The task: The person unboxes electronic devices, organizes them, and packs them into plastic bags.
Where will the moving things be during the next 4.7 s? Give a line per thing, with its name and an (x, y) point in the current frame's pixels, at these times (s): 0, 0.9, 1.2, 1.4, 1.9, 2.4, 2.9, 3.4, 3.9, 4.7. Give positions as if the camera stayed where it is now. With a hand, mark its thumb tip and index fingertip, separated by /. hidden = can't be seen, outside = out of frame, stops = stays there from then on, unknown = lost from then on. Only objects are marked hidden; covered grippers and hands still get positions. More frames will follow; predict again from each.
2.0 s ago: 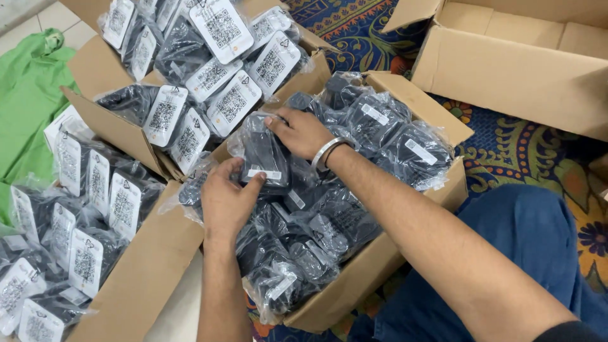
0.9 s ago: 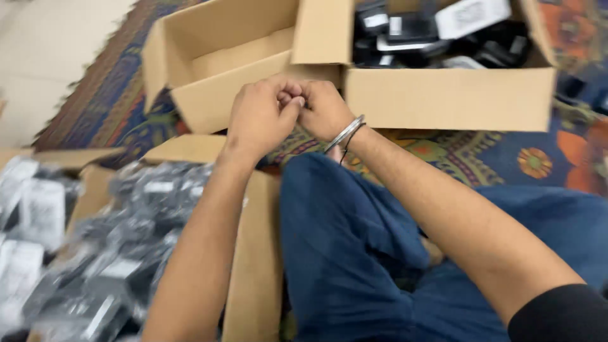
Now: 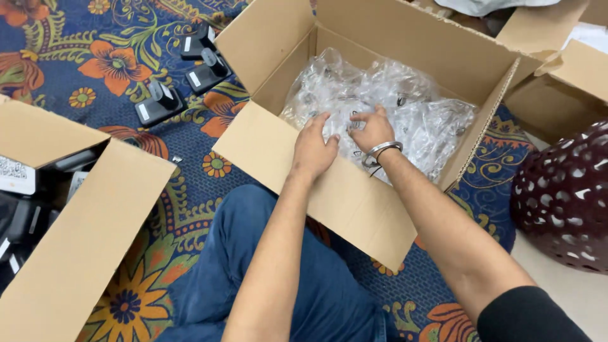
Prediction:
clear plastic bag: (344, 128) (118, 182) (22, 279) outside (4, 302) outside outside outside outside outside
black device with white QR code face: hidden hidden hidden (9, 241) (9, 241) (9, 241) (29, 225) (15, 221) (56, 299) (67, 306)
left hand: (335, 136)/(326, 112) (77, 173)/(80, 166) outside outside outside outside outside outside (2, 321)/outside outside/(7, 340)
right hand: (351, 129)/(354, 115) (110, 162)/(100, 165) (39, 253)/(26, 250) (51, 295)/(24, 249) (94, 262)/(79, 264) (8, 218)/(25, 214) (22, 214)/(49, 208) (41, 192)/(51, 197) (101, 279)/(81, 271) (108, 283)/(92, 283)

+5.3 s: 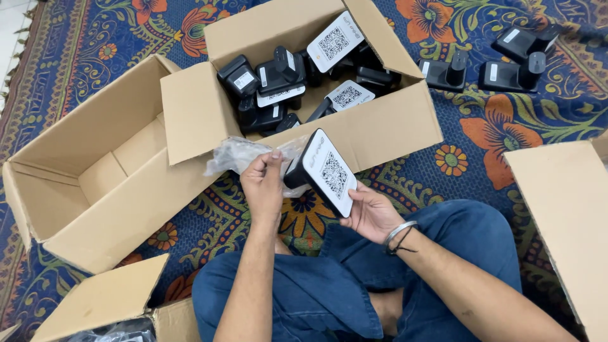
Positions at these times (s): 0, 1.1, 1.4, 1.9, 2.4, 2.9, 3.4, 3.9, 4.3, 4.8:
clear plastic bag: (249, 158) (302, 152) (343, 168) (339, 178) (301, 178) (324, 194) (340, 204) (340, 208) (342, 210) (343, 201)
black device with white QR code face: (323, 172) (318, 168) (336, 160) (329, 164) (289, 163) (316, 174) (336, 192) (338, 201) (340, 205) (345, 201)
left hand: (279, 154)/(286, 158) (370, 189)/(367, 186) (403, 229)/(401, 221) (339, 183)/(338, 176) (297, 176)/(294, 165) (316, 186)/(317, 175) (326, 227)/(320, 212) (321, 222)/(315, 220) (323, 227)/(314, 204) (318, 202)/(322, 198)
right hand: (350, 190)/(336, 177) (353, 198)/(347, 186) (368, 189)/(357, 176) (363, 188)/(349, 173) (351, 194)/(366, 171) (360, 195)/(343, 199) (356, 218)/(362, 221) (353, 202)/(369, 205) (367, 188)/(374, 203) (360, 208)/(358, 181)

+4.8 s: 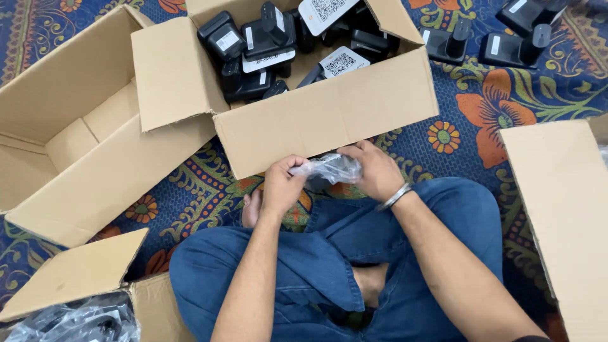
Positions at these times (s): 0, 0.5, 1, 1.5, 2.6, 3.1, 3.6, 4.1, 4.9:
clear plastic bag: (332, 170) (327, 174) (331, 184) (326, 174) outside outside outside outside hidden
black device with white QR code face: (333, 170) (328, 179) (331, 187) (326, 176) outside outside outside outside hidden
left hand: (305, 171)/(310, 166) (308, 169)/(310, 176) (315, 174)/(299, 169) (319, 181)/(314, 165) outside outside outside (217, 113)/(219, 112) outside
right hand: (348, 178)/(347, 150) (344, 161)/(345, 169) (343, 170)/(351, 177) (337, 156)/(346, 167) outside outside outside (241, 123)/(243, 120) outside

